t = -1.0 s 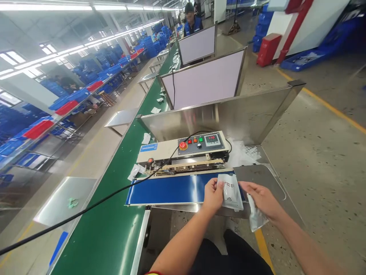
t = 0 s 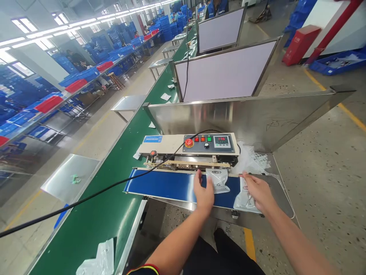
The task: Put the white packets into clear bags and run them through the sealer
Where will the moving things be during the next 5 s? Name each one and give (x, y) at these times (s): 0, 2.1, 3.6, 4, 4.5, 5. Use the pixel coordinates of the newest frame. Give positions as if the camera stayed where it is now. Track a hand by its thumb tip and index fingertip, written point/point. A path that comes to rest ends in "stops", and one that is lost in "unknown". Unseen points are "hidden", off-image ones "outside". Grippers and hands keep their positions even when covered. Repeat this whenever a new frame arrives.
white packet in clear bag: (245, 197) (197, 175) hidden hidden hidden hidden
white packet in clear bag: hidden (126, 219) (122, 207) (185, 196) (244, 191) (234, 182)
white packet in clear bag: hidden hidden (123, 210) (198, 192) (260, 213) (255, 199)
left hand: (216, 176)/(210, 174) (118, 216)/(118, 217) (117, 207)/(121, 205) (180, 192)/(185, 190) (239, 186)/(237, 195) (230, 173)/(228, 179)

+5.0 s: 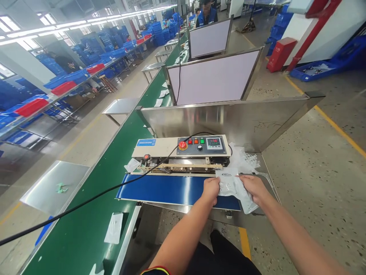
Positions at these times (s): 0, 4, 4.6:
white packet in clear bag: hidden (210, 199) (234, 185)
white packet in clear bag: hidden (235, 213) (249, 196)
left hand: (224, 174)/(222, 181) (203, 185)/(204, 186) (231, 174)/(228, 179)
right hand: (232, 176)/(237, 180) (225, 192)/(228, 192) (239, 178)/(244, 179)

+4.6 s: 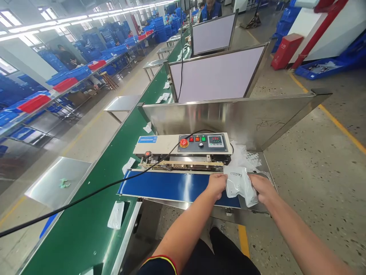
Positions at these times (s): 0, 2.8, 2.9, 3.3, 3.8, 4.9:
white packet in clear bag: (250, 194) (161, 179) (161, 179) (161, 179) hidden hidden
white packet in clear bag: hidden (121, 191) (116, 201) (119, 204) (124, 209) hidden
white packet in clear bag: hidden (115, 229) (115, 229) (119, 223) (124, 214) hidden
left hand: (232, 172)/(229, 177) (119, 185)/(119, 189) (108, 196)/(110, 200) unknown

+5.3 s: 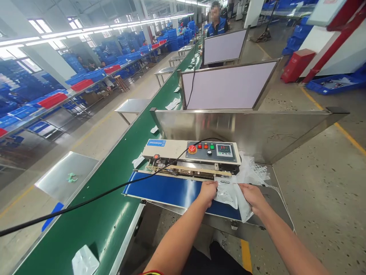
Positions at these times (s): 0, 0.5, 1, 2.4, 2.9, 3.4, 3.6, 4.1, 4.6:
white packet in clear bag: (226, 192) (196, 186) (196, 186) hidden hidden hidden hidden hidden hidden
white packet in clear bag: (244, 205) (242, 202) (239, 193) (180, 178) (180, 178) hidden hidden hidden hidden
white packet in clear bag: hidden hidden hidden (119, 222) (97, 265) (129, 235) (171, 233) (218, 217) (233, 198)
white packet in clear bag: hidden hidden hidden outside outside (119, 250) (167, 250) (223, 231) (256, 228)
left hand: (222, 179)/(219, 186) (237, 196)/(238, 205) (236, 181)/(236, 185) (110, 219)/(112, 220) (86, 261)/(88, 264) (113, 235)/(122, 234) (160, 225)/(168, 223) (217, 207)/(220, 210) (231, 191)/(232, 196)
right hand: (233, 185)/(237, 188) (247, 194)/(247, 195) (247, 184)/(250, 185) unknown

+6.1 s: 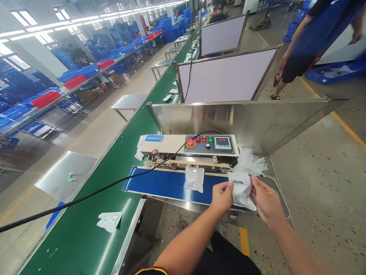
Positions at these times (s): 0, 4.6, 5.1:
white packet in clear bag: hidden (97, 238) (108, 232)
left hand: (236, 182)/(240, 191) (118, 202)/(121, 202) unknown

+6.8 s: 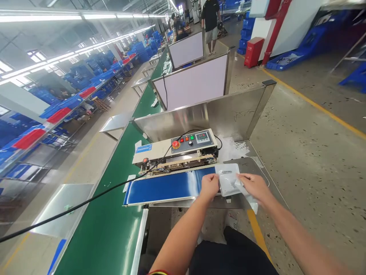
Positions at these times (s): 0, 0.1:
white packet in clear bag: (228, 179) (229, 171)
white packet in clear bag: (249, 198) (251, 187)
left hand: (221, 171)/(221, 179) (223, 164)/(222, 171)
right hand: (236, 174)/(235, 179) (236, 166)/(237, 171)

